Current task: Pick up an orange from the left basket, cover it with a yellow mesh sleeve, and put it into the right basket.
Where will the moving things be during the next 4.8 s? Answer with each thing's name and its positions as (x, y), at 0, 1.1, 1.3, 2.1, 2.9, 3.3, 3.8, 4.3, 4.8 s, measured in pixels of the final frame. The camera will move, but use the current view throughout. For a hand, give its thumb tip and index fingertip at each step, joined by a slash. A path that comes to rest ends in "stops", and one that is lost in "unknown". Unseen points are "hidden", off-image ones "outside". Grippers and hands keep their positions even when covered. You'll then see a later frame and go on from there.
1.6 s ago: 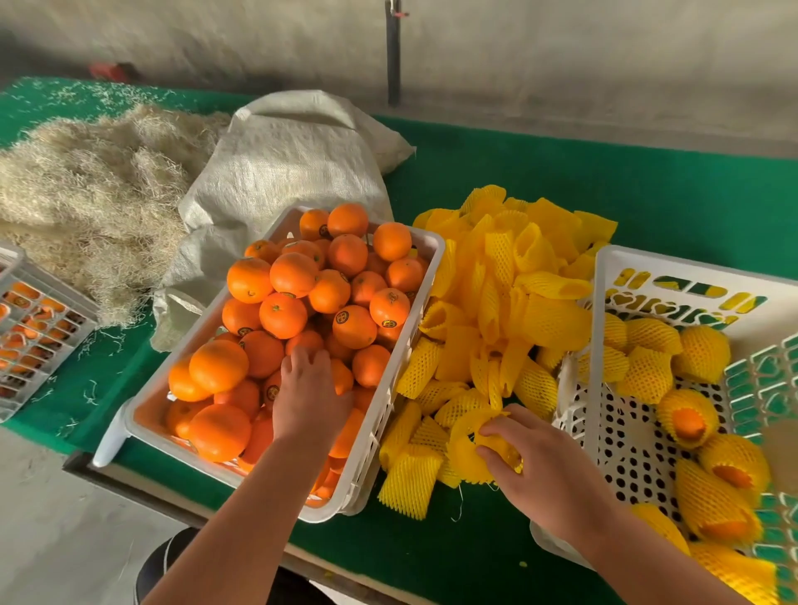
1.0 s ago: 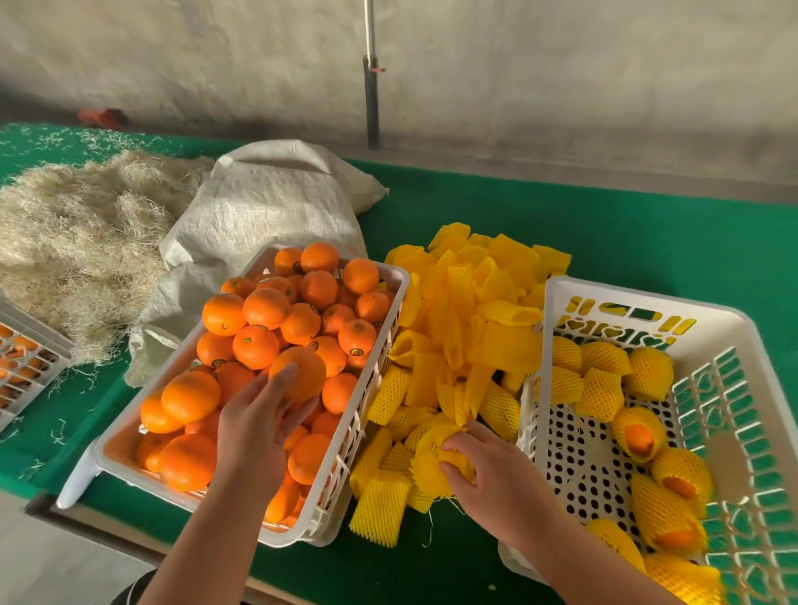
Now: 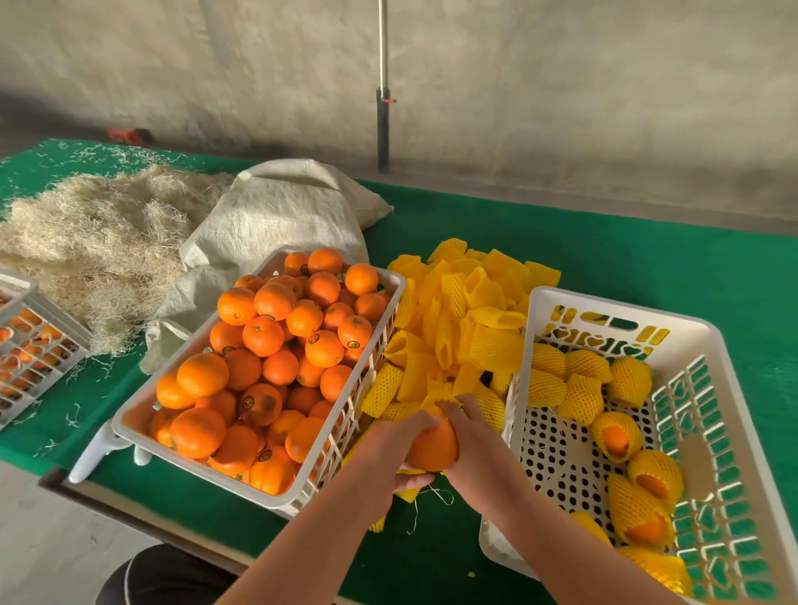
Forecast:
orange: (431, 443) (424, 419) (416, 413) (459, 408) (638, 416) (657, 404) (647, 410) stops
yellow mesh sleeve: (435, 410) (434, 404) (428, 402) (464, 400) (641, 411) (657, 401) (649, 408) stops
left hand: (438, 417)/(416, 423) (445, 414)/(416, 426) (430, 422)/(405, 414) (448, 427)/(442, 403) (354, 461)/(336, 403) (359, 463)/(326, 404) (366, 463)/(329, 408) (366, 446)/(344, 396) (296, 437)/(313, 411)
right hand: (436, 451)/(436, 403) (429, 444)/(438, 416) (427, 449)/(425, 428) (467, 403)/(440, 389) (646, 394)/(640, 412) (648, 385)/(670, 424) (633, 409)/(652, 429) (481, 456)/(508, 409) (480, 465)/(492, 427)

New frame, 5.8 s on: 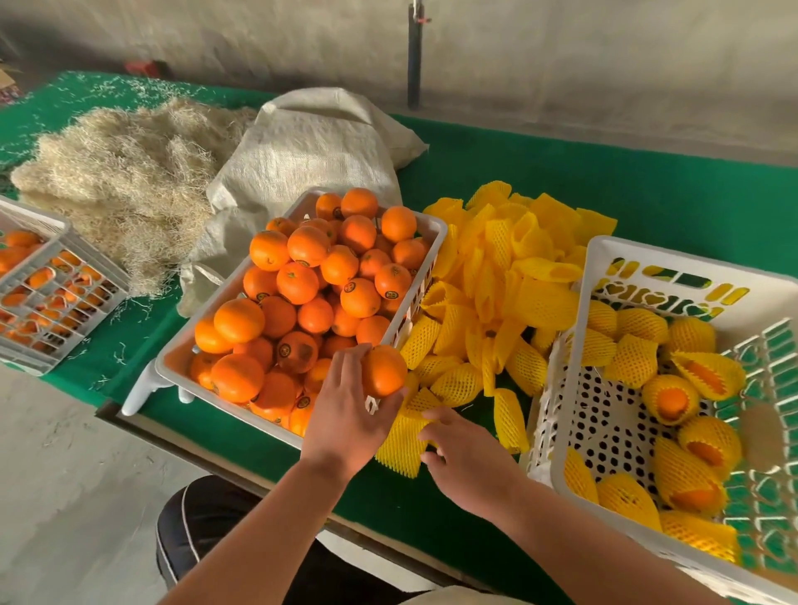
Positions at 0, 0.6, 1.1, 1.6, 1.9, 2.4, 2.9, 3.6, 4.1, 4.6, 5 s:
orange: (382, 371) (383, 369) (388, 372) (479, 418) (560, 473) (570, 492) (523, 465) (471, 387) (504, 419) (533, 450) (486, 426)
yellow mesh sleeve: (403, 445) (401, 454) (431, 400) (517, 377) (530, 380) (535, 381) (507, 393) (490, 400) (506, 399) (496, 388) (462, 380)
left hand: (405, 389)/(371, 348) (406, 392)/(369, 347) (404, 391)/(369, 348) (475, 433)/(441, 362) (540, 467)/(526, 384) (552, 479)/(531, 397) (481, 430)/(480, 388) (431, 347)/(453, 342) (474, 385)/(454, 354) (511, 442)/(489, 390) (480, 417)/(437, 371)
right hand: (421, 445)/(415, 429) (412, 455)/(407, 444) (441, 389)/(456, 391) (568, 374)/(550, 373) (575, 374)/(557, 384) (538, 393)/(538, 379) (537, 413)/(554, 415) (507, 442)/(486, 408) (512, 426)/(529, 365) (495, 440)/(510, 376) (466, 467)/(460, 400)

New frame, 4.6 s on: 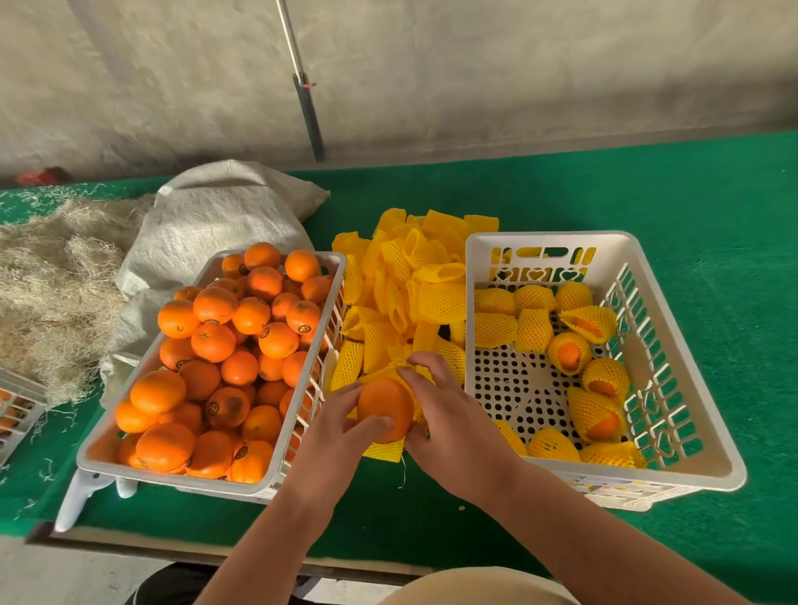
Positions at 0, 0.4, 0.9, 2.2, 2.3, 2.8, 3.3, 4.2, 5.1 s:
orange: (384, 409) (353, 404) (373, 396) (393, 398) (388, 391) (456, 378) (499, 385) (489, 399) hidden
yellow mesh sleeve: (394, 380) (361, 382) (378, 392) (393, 394) (388, 388) (456, 375) (497, 384) (489, 398) hidden
left hand: (392, 415)/(383, 382) (374, 406)/(337, 380) (378, 417)/(336, 386) (388, 389)/(395, 378) (380, 382)/(391, 373) (366, 395)/(361, 377) (316, 424)/(291, 397) (313, 432)/(295, 404) (226, 395)/(212, 393)
right hand: (397, 423)/(396, 366) (373, 452)/(353, 396) (347, 438)/(403, 329) (372, 439)/(397, 335) (371, 449)/(407, 331) (454, 354)/(462, 342) (479, 371)/(515, 354) (502, 366)/(500, 370) (449, 411)/(466, 360)

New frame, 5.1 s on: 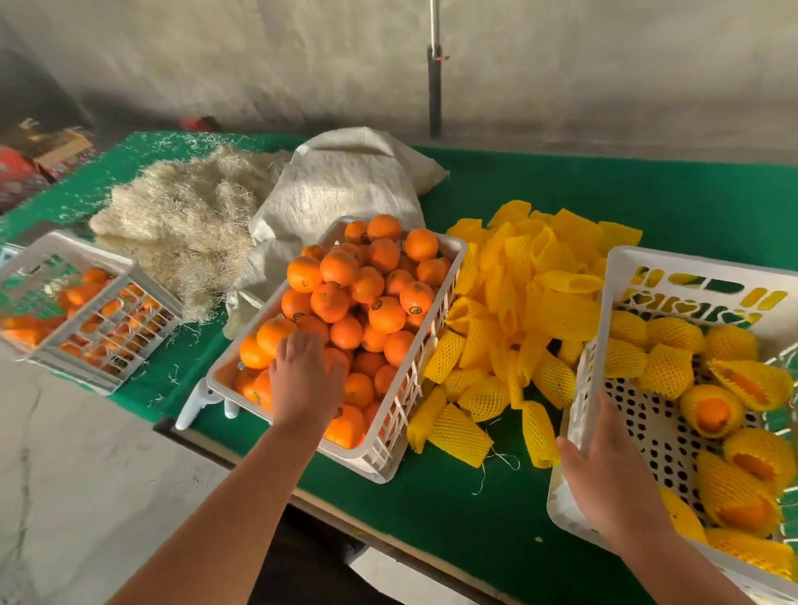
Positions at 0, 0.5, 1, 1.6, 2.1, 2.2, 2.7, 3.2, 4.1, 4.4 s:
orange: (277, 337) (280, 335) (412, 366) (427, 372) (427, 375) (426, 375) (424, 374) stops
left hand: (337, 358)/(326, 352) (303, 347)/(268, 323) (427, 368)/(409, 351) (442, 377)/(422, 354) (444, 380)/(422, 355) (443, 380)/(421, 354) (440, 385)/(422, 353) (441, 395)/(427, 358) (440, 389)/(425, 357) (436, 390)/(423, 356)
right hand: (559, 438)/(592, 389) (555, 442)/(591, 390) (557, 439)/(593, 393) (558, 437)/(595, 388) (563, 438)/(596, 391) (564, 438)/(593, 395) (572, 432)/(592, 385) (576, 435)/(595, 386) stops

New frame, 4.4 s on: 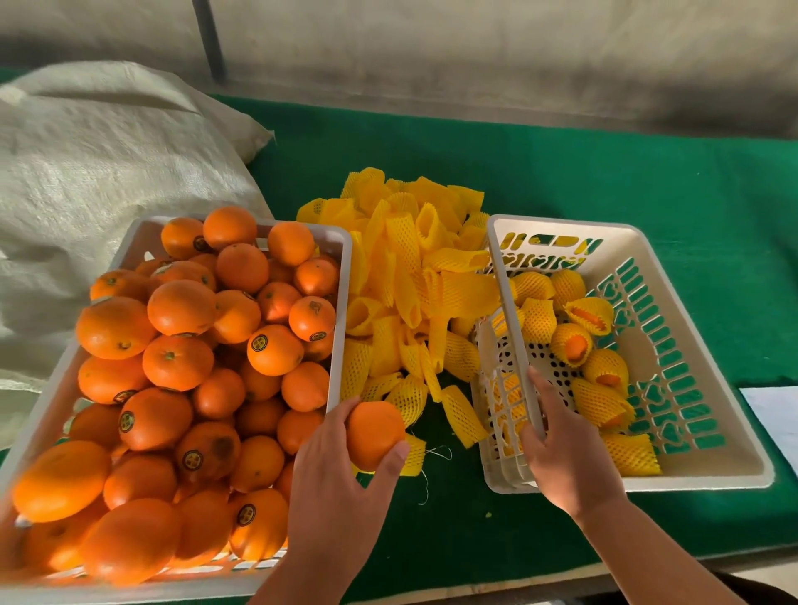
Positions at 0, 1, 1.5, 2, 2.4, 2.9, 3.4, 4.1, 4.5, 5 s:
orange: (374, 434) (379, 432) (379, 432) (379, 432) (384, 435) (491, 519) (474, 481) (467, 452) (453, 439) (440, 422)
yellow mesh sleeve: (464, 415) (464, 415) (464, 415) (456, 409) (456, 447) (473, 430) (468, 424) (475, 409) (458, 398) (444, 388)
left hand: (409, 454)/(362, 403) (409, 444)/(361, 399) (409, 445)/(361, 397) (412, 446)/(364, 399) (419, 455)/(372, 400) (516, 521)/(507, 446) (512, 554)/(455, 423) (499, 473)/(448, 398) (481, 460)/(426, 386) (472, 447)/(422, 376)
right hand: (524, 423)/(531, 369) (509, 419)/(525, 377) (450, 459)/(454, 461) (472, 460)/(467, 426) (485, 450)/(485, 443) (469, 465)/(465, 409) (487, 464)/(470, 446) (455, 474)/(478, 405) (453, 455)/(471, 395) (442, 457)/(458, 387)

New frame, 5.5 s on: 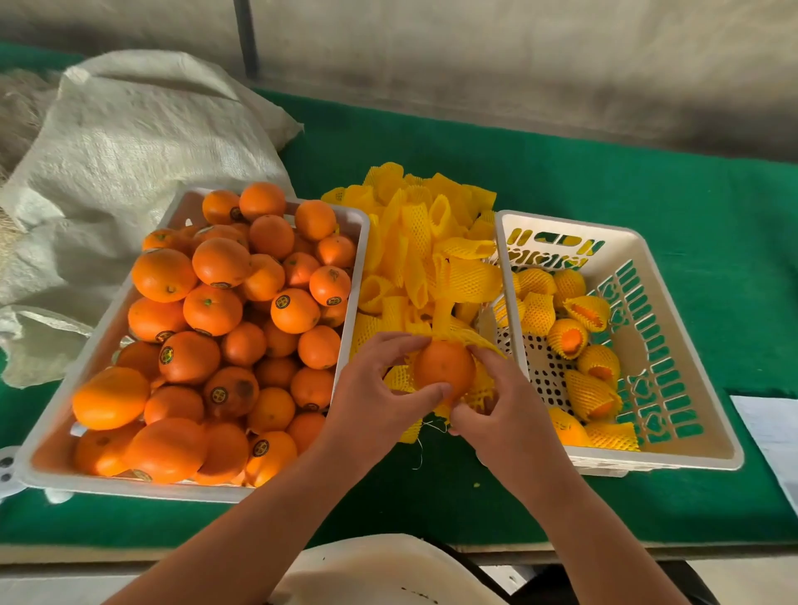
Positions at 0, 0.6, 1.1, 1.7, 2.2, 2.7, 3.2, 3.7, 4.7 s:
orange: (444, 371) (453, 348) (447, 332) (441, 329) (468, 348) (498, 334) (500, 323) (478, 348) (513, 354)
yellow mesh sleeve: (451, 348) (468, 333) (451, 329) (440, 333) (464, 352) (494, 336) (497, 325) (473, 353) (509, 355)
left hand: (451, 383)/(432, 332) (461, 382)/(426, 330) (458, 378)/(430, 342) (439, 394)/(404, 349) (460, 418)/(427, 364) (468, 423)/(454, 363) (463, 416)/(462, 368) (461, 324)/(459, 321) (445, 402)/(427, 322)
right hand: (438, 396)/(463, 338) (448, 394)/(467, 360) (434, 410)/(437, 368) (456, 404)/(539, 306) (410, 399)/(537, 264) (464, 381)/(604, 231) (457, 361)/(592, 244) (447, 389)/(554, 265) (515, 350)/(529, 329)

